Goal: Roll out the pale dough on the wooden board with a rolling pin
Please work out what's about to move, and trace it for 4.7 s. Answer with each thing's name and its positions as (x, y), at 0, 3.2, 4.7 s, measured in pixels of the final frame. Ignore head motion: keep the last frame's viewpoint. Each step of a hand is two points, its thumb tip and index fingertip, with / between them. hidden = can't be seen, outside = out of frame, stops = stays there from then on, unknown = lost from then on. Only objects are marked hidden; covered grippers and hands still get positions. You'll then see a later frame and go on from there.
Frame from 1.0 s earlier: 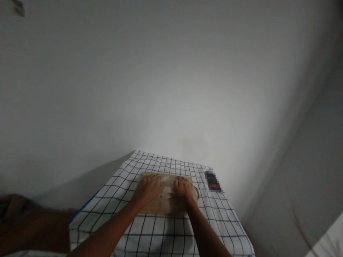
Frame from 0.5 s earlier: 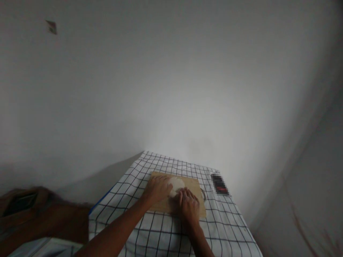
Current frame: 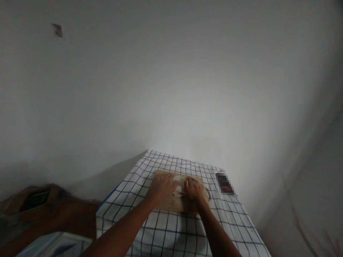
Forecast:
wooden rolling pin: (180, 190) (201, 177) (200, 176)
left hand: (175, 182)/(174, 180) (180, 176)/(177, 174) (190, 173)/(185, 177)

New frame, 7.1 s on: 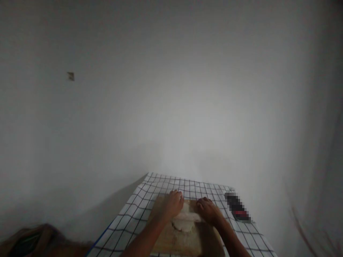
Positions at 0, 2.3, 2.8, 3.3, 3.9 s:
right hand: (199, 206)/(197, 209) (200, 202)/(199, 206) (201, 210)/(199, 212) (202, 209)/(199, 211) (202, 202)/(201, 203)

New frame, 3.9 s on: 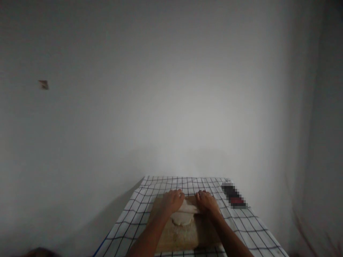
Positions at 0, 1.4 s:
wooden rolling pin: (189, 208) (189, 222)
left hand: (180, 196)/(181, 197) (179, 218)/(184, 209)
right hand: (199, 197)/(198, 198) (200, 219)/(195, 217)

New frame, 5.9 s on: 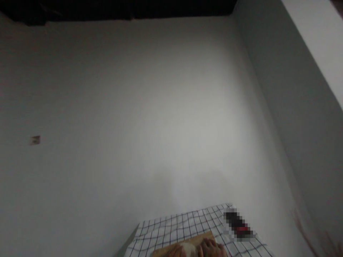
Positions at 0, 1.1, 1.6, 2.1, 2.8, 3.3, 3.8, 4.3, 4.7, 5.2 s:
wooden rolling pin: hidden (191, 251) (192, 248) (194, 251) outside outside outside outside outside outside

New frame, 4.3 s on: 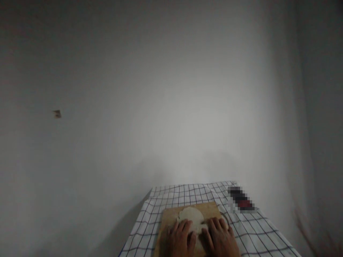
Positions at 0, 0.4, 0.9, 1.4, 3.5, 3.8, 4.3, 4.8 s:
wooden rolling pin: (199, 228) (198, 231) (198, 230) (197, 222) (197, 220) (199, 218) (200, 215) (201, 215)
left hand: (192, 232)/(193, 223) (193, 236)/(193, 225) (194, 237)/(193, 223) (192, 218)/(193, 214) (189, 212)/(190, 209) (189, 211)/(191, 209) (189, 209)/(191, 209) (190, 207)/(190, 207)
right hand: (206, 234)/(205, 231) (205, 234)/(205, 231) (205, 231)/(205, 228) (203, 215)/(202, 215) (205, 215)/(204, 218) (205, 206)/(206, 209) stops

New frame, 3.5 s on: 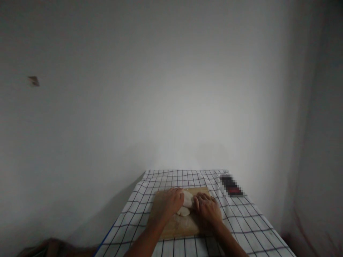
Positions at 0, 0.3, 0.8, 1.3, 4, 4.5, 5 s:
left hand: (181, 195)/(182, 193) (181, 194)/(183, 193) (181, 193)/(183, 192) (182, 191)/(182, 191) (187, 185)/(187, 188) (186, 187)/(187, 189) (186, 197)/(187, 191)
right hand: (196, 199)/(195, 201) (197, 191)/(197, 193) (198, 189)/(198, 191) (199, 191)/(197, 191) (199, 189)/(197, 190) (199, 190)/(197, 191) (200, 200)/(198, 198)

